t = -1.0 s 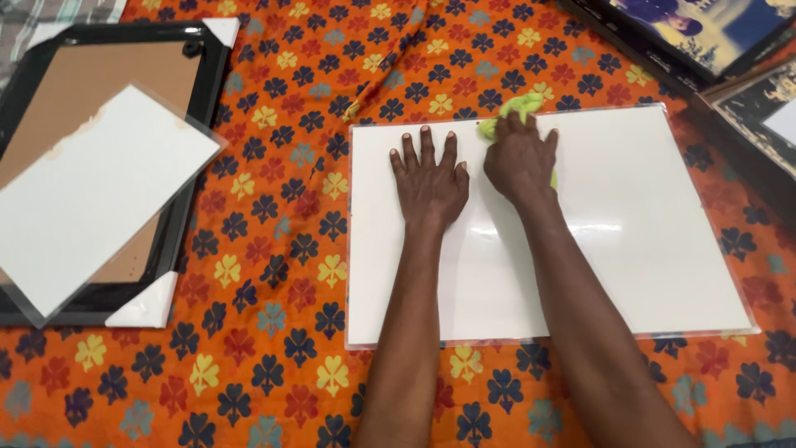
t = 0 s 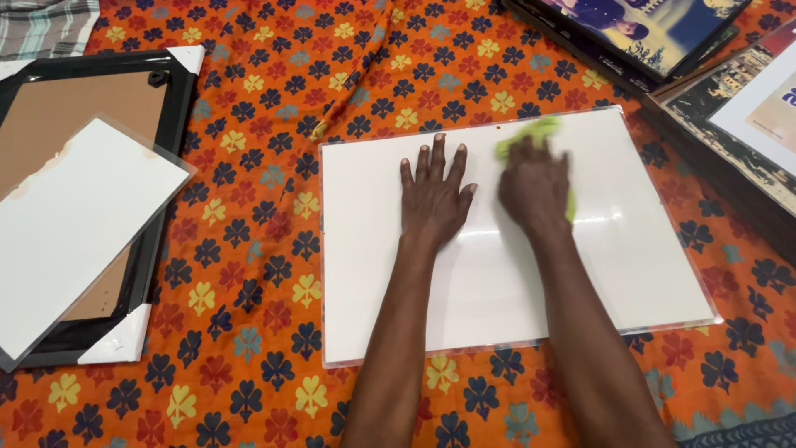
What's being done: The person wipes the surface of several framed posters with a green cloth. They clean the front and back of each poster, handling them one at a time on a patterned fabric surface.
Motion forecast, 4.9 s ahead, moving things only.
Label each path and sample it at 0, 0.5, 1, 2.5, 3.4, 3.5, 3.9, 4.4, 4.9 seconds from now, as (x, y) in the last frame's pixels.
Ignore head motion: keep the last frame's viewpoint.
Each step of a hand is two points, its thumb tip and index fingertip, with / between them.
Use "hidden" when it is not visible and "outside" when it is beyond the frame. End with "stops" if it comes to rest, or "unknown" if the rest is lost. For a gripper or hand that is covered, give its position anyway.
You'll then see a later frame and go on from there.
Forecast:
green cloth: (535, 147) (528, 140) (555, 144) (523, 129) (562, 124) (586, 119) (598, 142) (592, 127) (606, 157)
left hand: (473, 186)/(459, 150) (462, 190)/(475, 150) (457, 195)/(466, 158) (512, 173)/(498, 142) (511, 180)/(513, 140) (506, 183)/(517, 148) (514, 174)/(526, 141) (558, 191)/(560, 151) (580, 198)/(563, 155)
right hand: (508, 169)/(508, 142) (514, 161)/(511, 142) (539, 165)/(535, 137) (512, 147)/(507, 130) (558, 135)/(548, 118) (572, 134)/(565, 122) (586, 164)/(579, 140) (585, 140)/(576, 121) (603, 179)/(593, 160)

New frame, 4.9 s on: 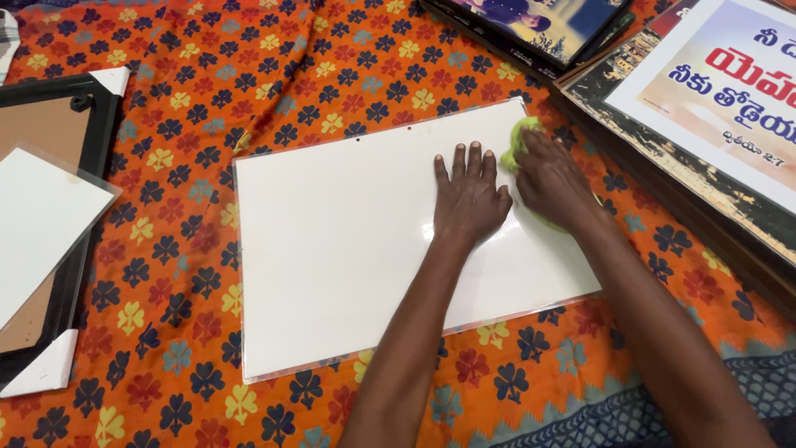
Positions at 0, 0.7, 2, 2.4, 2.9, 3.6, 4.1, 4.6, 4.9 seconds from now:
green cloth: (527, 149) (540, 184) (543, 204) (509, 216) (492, 221) (439, 238) (437, 223) (453, 209) (416, 205)
left hand: (504, 190)/(487, 150) (504, 186)/(495, 182) (513, 241)/(497, 196) (478, 239)/(476, 234) (455, 245)/(452, 235) (427, 242)/(408, 212) (409, 256)/(409, 226) (381, 259)/(377, 236) (377, 240)/(361, 214)
right hand: (526, 170)/(517, 153) (533, 202)/(520, 176) (537, 231)/(529, 204) (511, 242)/(508, 214) (489, 256)/(481, 232) (441, 284)/(434, 263) (433, 264)/(431, 237) (444, 231)/(440, 193) (405, 243)/(401, 213)

